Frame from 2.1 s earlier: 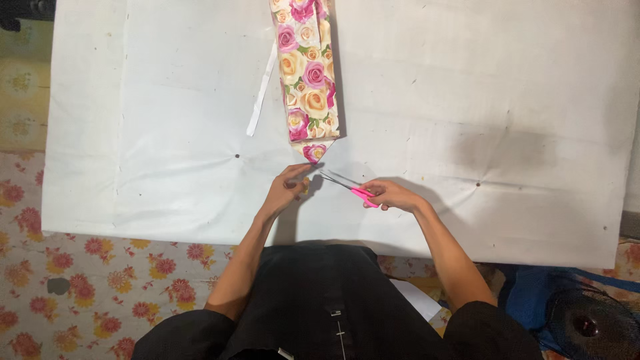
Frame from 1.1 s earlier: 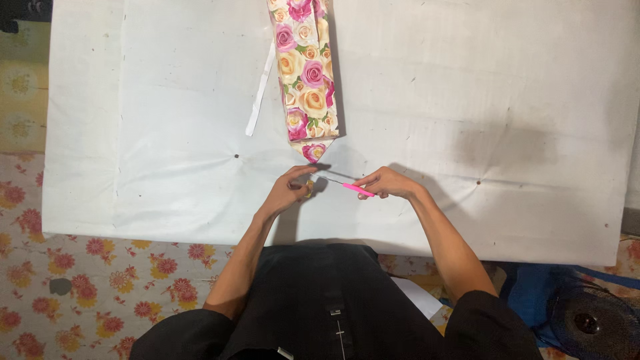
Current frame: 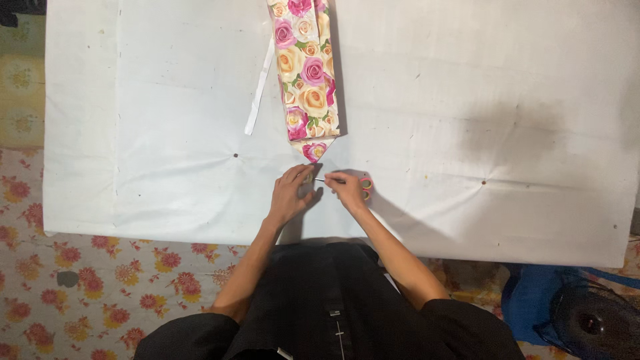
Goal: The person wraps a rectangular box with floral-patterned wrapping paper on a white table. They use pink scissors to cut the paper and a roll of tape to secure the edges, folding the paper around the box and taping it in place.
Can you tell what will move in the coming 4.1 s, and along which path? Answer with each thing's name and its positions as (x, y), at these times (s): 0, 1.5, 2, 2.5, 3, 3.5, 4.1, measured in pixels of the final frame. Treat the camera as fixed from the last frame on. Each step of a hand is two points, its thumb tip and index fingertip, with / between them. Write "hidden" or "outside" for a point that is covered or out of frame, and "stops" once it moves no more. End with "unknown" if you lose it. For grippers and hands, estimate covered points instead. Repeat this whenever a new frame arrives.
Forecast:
left hand: (313, 194)/(312, 167) (307, 170)/(303, 156) (304, 172)/(302, 156) (303, 171)/(301, 156) (303, 169)/(300, 149) (308, 164)/(303, 147) (312, 176)/(303, 153)
right hand: (326, 181)/(325, 177) (308, 151)/(308, 152) (307, 152)/(309, 152) (305, 149)/(307, 152) (306, 146)/(309, 154) (330, 156)/(326, 153) (333, 173)/(328, 170)

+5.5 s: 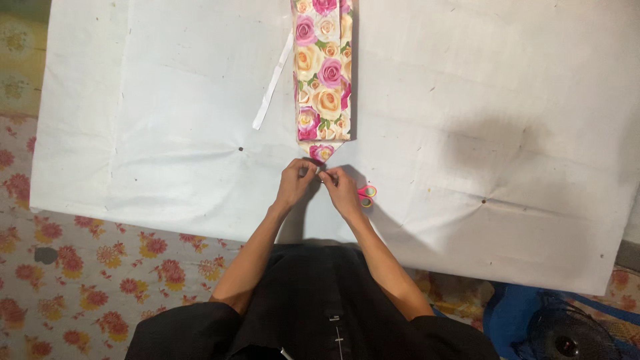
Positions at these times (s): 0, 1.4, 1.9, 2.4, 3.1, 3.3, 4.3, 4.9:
left hand: (314, 168)/(313, 167) (308, 158)/(305, 157) stops

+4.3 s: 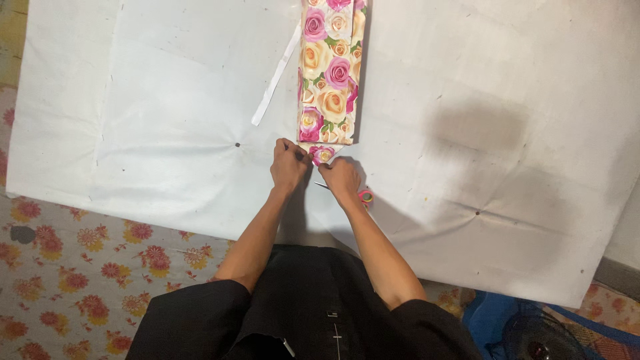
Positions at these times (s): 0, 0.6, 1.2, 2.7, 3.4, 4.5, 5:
pink-handled scissors: (358, 194) (358, 194) (358, 194) (382, 191) (369, 171) (375, 171) (374, 150)
left hand: (311, 157)/(303, 157) (308, 157)/(304, 156) (328, 176)/(315, 171) (327, 178)/(321, 175) (331, 178)/(324, 174) (320, 165)/(326, 184) (330, 168)/(328, 177)
right hand: (320, 166)/(331, 173) (330, 164)/(333, 169) (337, 175)/(333, 174) (406, 197)/(396, 192) (388, 184)/(372, 178) (391, 179)/(381, 180) (391, 155)/(382, 160)

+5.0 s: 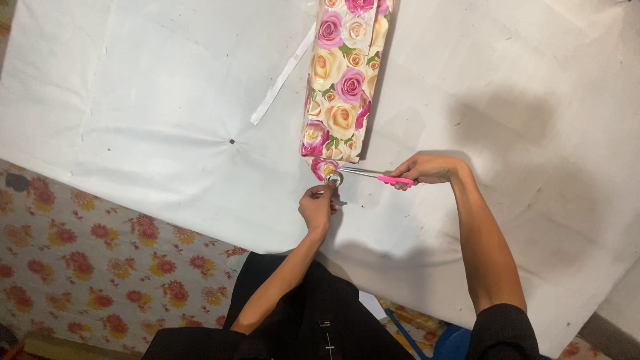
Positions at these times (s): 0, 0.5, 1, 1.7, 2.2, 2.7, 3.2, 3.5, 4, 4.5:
pink-handled scissors: (381, 178) (375, 172) (373, 176) (370, 177) (371, 177) (367, 178) (367, 180) (386, 180) (368, 189) (363, 158)
small roll of clear tape: (333, 179) (337, 192) (337, 199) (338, 200) (338, 200) (336, 199) (337, 203) (343, 198) (343, 180) (343, 180)
left hand: (331, 182)/(328, 189) (334, 195)/(333, 190) (335, 200)/(334, 189) (338, 201)/(336, 192) (337, 201)/(335, 192) (335, 201)/(334, 191) (335, 203)/(335, 194) (342, 201)/(337, 193) (328, 185)/(326, 178) (301, 144)/(294, 132)
right hand: (399, 182)/(388, 183) (395, 175)/(386, 177) (395, 178)/(381, 178) (393, 176)/(378, 177) (392, 177)/(378, 178) (390, 178)/(375, 178) (390, 180)/(375, 181) (406, 192)/(391, 183) (371, 209)/(369, 192) (348, 171)/(355, 156)

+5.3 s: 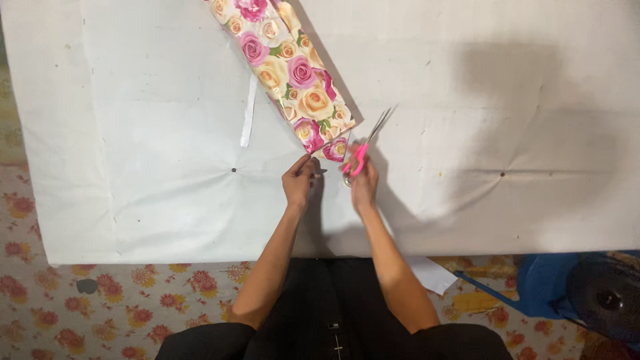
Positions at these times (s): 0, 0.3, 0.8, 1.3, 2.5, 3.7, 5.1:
pink-handled scissors: (364, 148) (339, 182) (336, 190) (335, 183) (338, 186) (365, 169) (338, 172)
left hand: (311, 162)/(310, 155) (312, 160)/(311, 154) (312, 156)/(311, 154) (323, 157)/(315, 157) (332, 160)/(333, 158) (330, 157)/(329, 158) (327, 157)/(327, 156)
right hand: (356, 159)/(353, 148) (329, 198)/(329, 187) (324, 206)/(325, 194) (324, 199)/(324, 191) (327, 204)/(330, 191) (353, 188)/(363, 174) (330, 189)/(330, 179)

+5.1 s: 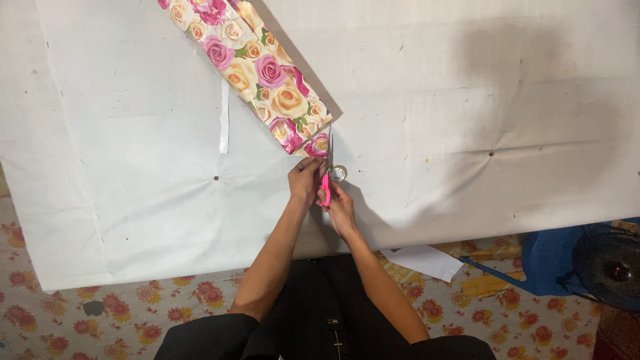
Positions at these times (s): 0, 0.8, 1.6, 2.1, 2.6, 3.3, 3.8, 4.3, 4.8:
pink-handled scissors: (327, 173) (360, 164) (367, 160) stops
right hand: (322, 191)/(322, 181) (353, 185)/(369, 164) (327, 157)/(324, 158) stops

